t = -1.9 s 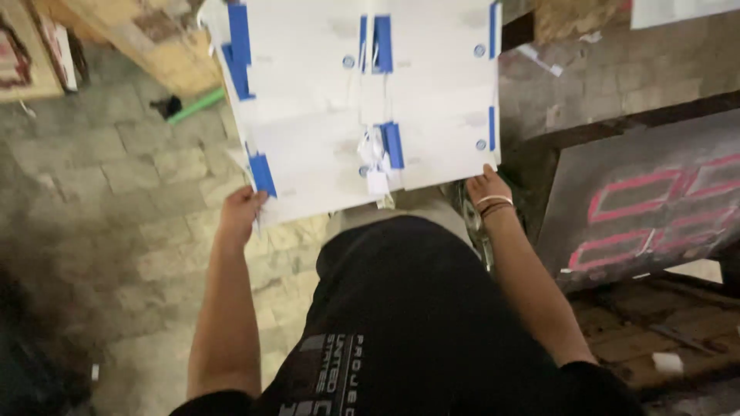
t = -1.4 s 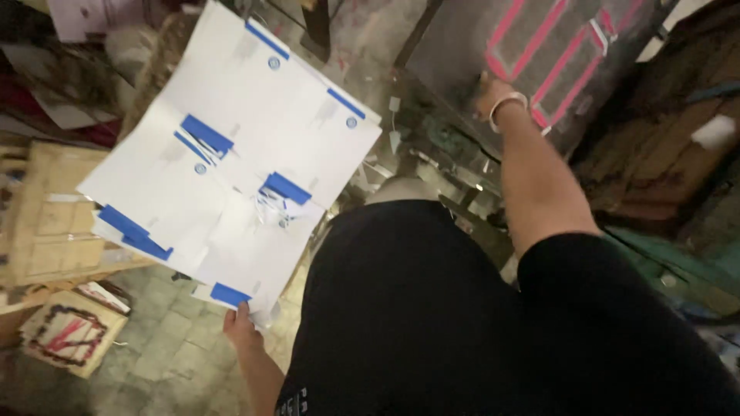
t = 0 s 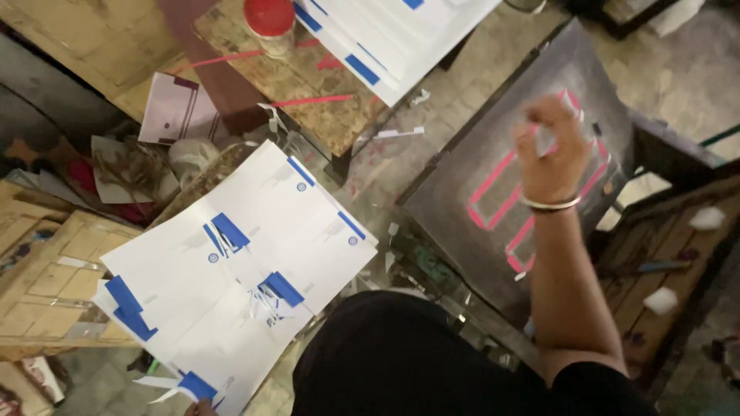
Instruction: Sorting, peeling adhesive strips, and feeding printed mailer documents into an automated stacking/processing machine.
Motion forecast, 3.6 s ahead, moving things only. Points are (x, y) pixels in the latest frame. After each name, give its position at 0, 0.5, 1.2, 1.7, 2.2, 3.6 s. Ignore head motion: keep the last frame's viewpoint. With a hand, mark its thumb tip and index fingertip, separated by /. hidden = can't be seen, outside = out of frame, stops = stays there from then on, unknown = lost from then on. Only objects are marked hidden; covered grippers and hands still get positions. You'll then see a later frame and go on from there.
left hand: (212, 389)/(214, 396) (235, 383)/(237, 392) (231, 373)/(230, 376) (244, 355)/(234, 359) (235, 376)/(230, 375) (147, 265)/(137, 261)
right hand: (517, 129)/(530, 110) (493, 211)/(482, 223) (394, 233)/(392, 237) (392, 221)/(390, 226) (385, 239)/(385, 236) (369, 245)/(374, 254)

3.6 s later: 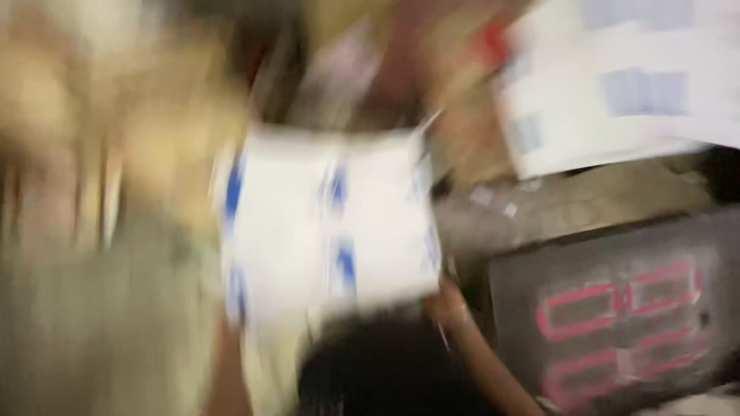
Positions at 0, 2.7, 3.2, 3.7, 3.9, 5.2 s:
white paper offcut strip: hidden hidden hidden (247, 312) (247, 312) (269, 327)
left hand: (247, 215)/(240, 209) (280, 308)/(275, 306) unknown
right hand: (442, 282)/(447, 291) (488, 266)/(490, 262) (484, 259)/(477, 253) (440, 265)/(439, 263) (444, 261)/(442, 260) (436, 267)/(435, 270)

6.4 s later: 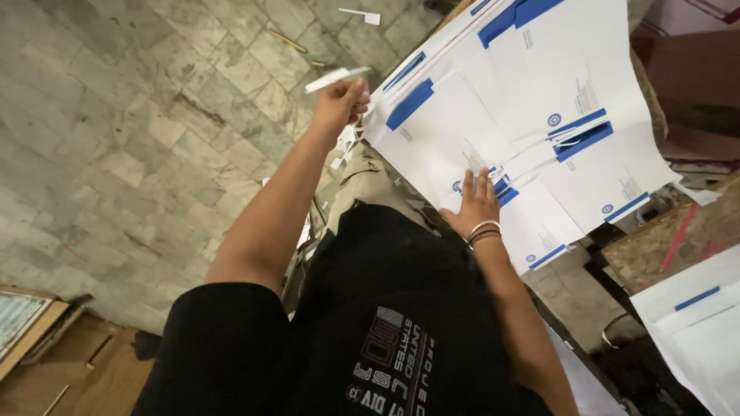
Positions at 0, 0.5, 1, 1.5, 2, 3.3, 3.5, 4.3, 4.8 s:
white and blue die-cut mailer sheets: (445, 141) (445, 141) (445, 141) (445, 141) (445, 141) (456, 137) (455, 139) (446, 118) (448, 121)
left hand: (364, 88)/(367, 93) (383, 124)/(388, 92) (392, 129)/(378, 102) (386, 124)/(376, 96) (400, 130)/(394, 127) (411, 125)/(412, 126) (415, 131)/(416, 135) (427, 125)/(405, 118) (411, 122)/(409, 111)
right hand: (442, 211)/(473, 168) (445, 207)/(477, 164) (446, 207)/(479, 162) (447, 210)/(479, 162) (446, 210)/(479, 161) (449, 182)/(472, 155) (444, 121)/(451, 115) (441, 135)/(444, 122) (454, 145)/(458, 136)

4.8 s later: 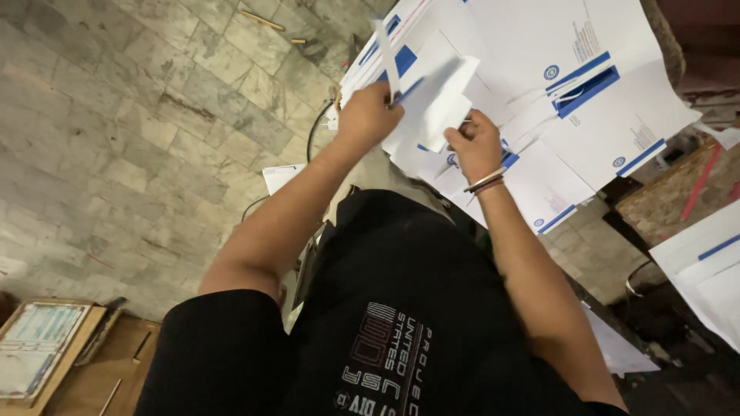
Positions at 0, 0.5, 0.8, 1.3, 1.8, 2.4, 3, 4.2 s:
white and blue envelope blank: hidden (424, 123) (435, 130) (217, 25) (601, 154) (495, 361) (458, 348) (529, 378)
white and blue die-cut mailer sheets: (439, 104) (491, 130) (491, 132) (469, 117) hidden hidden hidden hidden
left hand: (399, 110)/(396, 98) (420, 127)/(396, 81) (386, 118)/(384, 100) (163, 29)/(147, 33) (477, 174)/(471, 145) (449, 179)/(457, 153) (462, 221)/(473, 196) (425, 173)/(425, 142)
right hand: (447, 130)/(452, 118) (503, 168)/(507, 151) (515, 157)/(520, 139) (493, 132)/(499, 113) (553, 210)/(557, 176) (473, 357)/(473, 353) (447, 352)/(444, 353) (530, 283)/(557, 301)

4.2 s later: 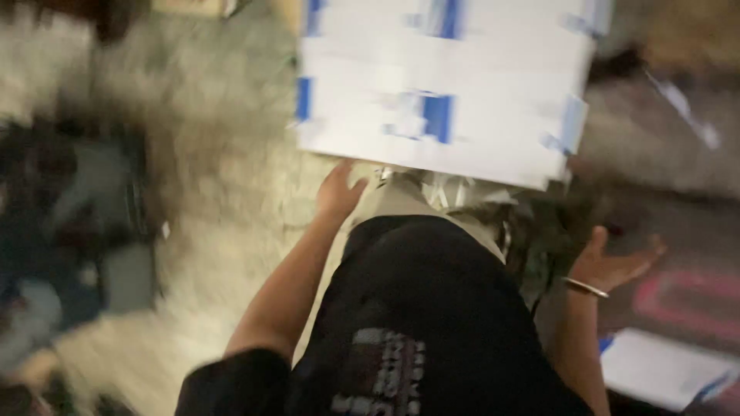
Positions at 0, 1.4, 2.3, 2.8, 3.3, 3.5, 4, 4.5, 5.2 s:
bunch of white and blue envelope blanks: (370, 21) outside (374, 3) (375, 11) (463, 25) (499, 12) (411, 24) (362, 46) (375, 33)
left hand: (363, 179)/(351, 157) (302, 133)/(273, 108) (334, 53)/(324, 22) (341, 50)/(333, 14) (281, 76)/(268, 68) (286, 115)/(273, 103) (324, 46)/(298, 28) (299, 58)/(302, 44) (303, 28)/(303, 36)
right hand: (596, 233)/(652, 239) (363, 27)/(358, 7) (322, 33)/(335, 20) (339, 27)/(340, 26) (467, 44)/(484, 34) (513, 35)/(525, 36) (403, 9)/(407, 12) outside outside

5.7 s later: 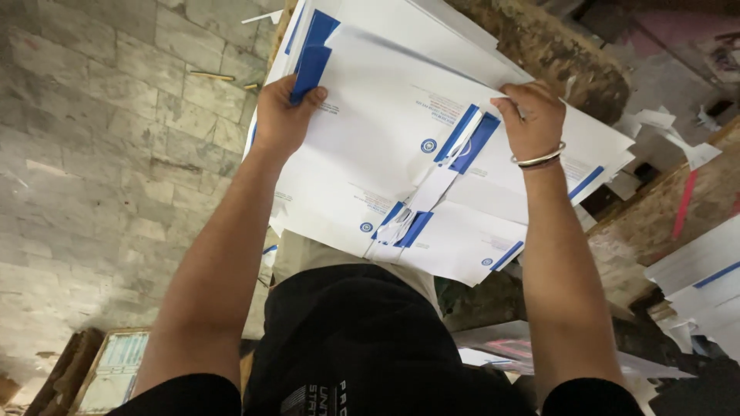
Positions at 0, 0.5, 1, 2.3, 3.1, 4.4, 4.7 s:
bunch of white and blue envelope blanks: (387, 106) (391, 99) (395, 97) (401, 85) (389, 86) (384, 96) (392, 105)
left hand: (325, 88)/(320, 95) (326, 89)/(321, 94) (328, 89)/(321, 95) (326, 113)/(307, 121) (318, 102)/(315, 99) (324, 105)/(319, 105) (326, 121)/(322, 107)
right hand: (495, 100)/(505, 90) (489, 101)/(513, 66) (501, 96)/(516, 70) (456, 145)/(508, 128) (485, 105)/(485, 97) (492, 107)/(513, 84) (493, 95)/(509, 82)

